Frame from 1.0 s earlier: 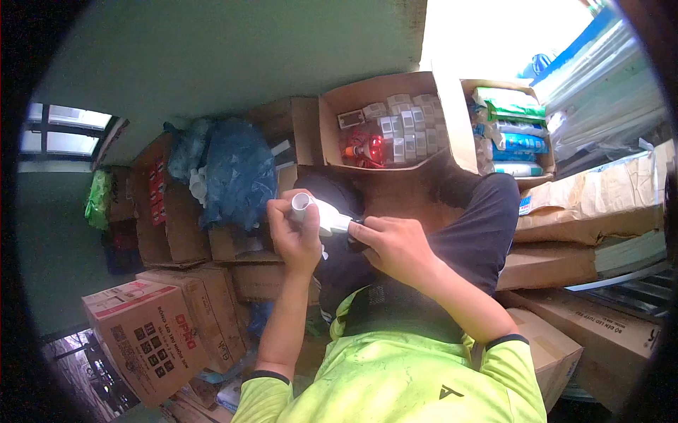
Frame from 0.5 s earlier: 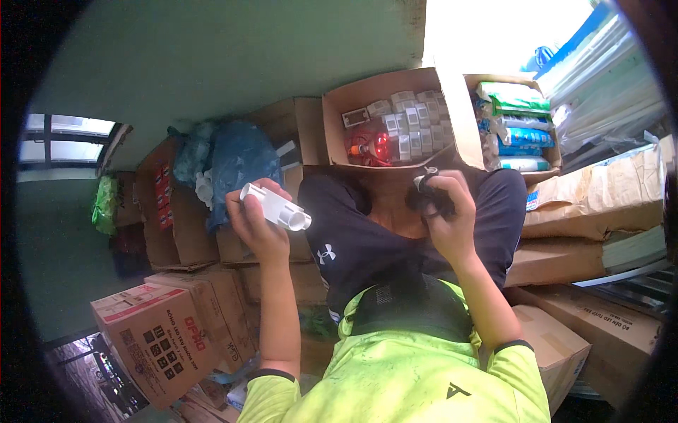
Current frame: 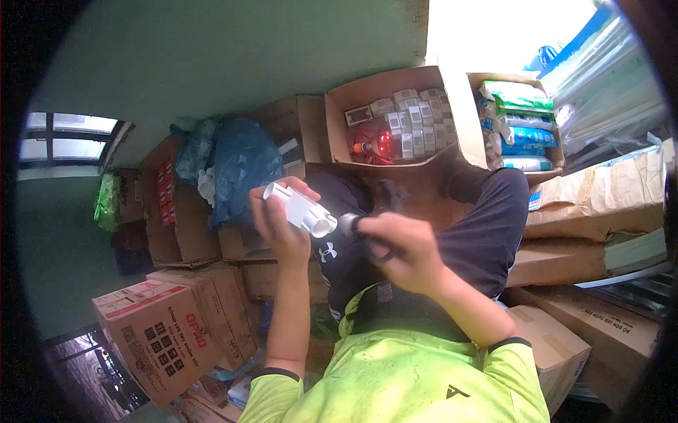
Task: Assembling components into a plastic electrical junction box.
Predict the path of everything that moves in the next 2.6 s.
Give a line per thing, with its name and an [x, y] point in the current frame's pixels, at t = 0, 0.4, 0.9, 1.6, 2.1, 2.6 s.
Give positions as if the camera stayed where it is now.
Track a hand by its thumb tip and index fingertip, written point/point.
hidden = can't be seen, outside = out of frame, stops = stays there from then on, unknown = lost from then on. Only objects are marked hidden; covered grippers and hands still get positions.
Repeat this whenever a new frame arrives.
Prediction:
white plastic three-way junction box: [301, 209] [317, 215] [320, 222] [312, 212] [317, 223] [323, 227]
black hand tool with round metal tip: [366, 234] [365, 249] [350, 256] [375, 246] [374, 256] [372, 262]
left hand: [268, 197]/[282, 190] [297, 208]/[293, 206] [291, 213]/[303, 202] [290, 196]/[314, 190] [269, 214]/[298, 194] [271, 215]/[301, 195]
right hand: [370, 245]/[358, 222] [355, 263]/[341, 227] [358, 260]/[347, 246] [370, 263]/[365, 232] [359, 270]/[346, 242] [376, 261]/[363, 246]

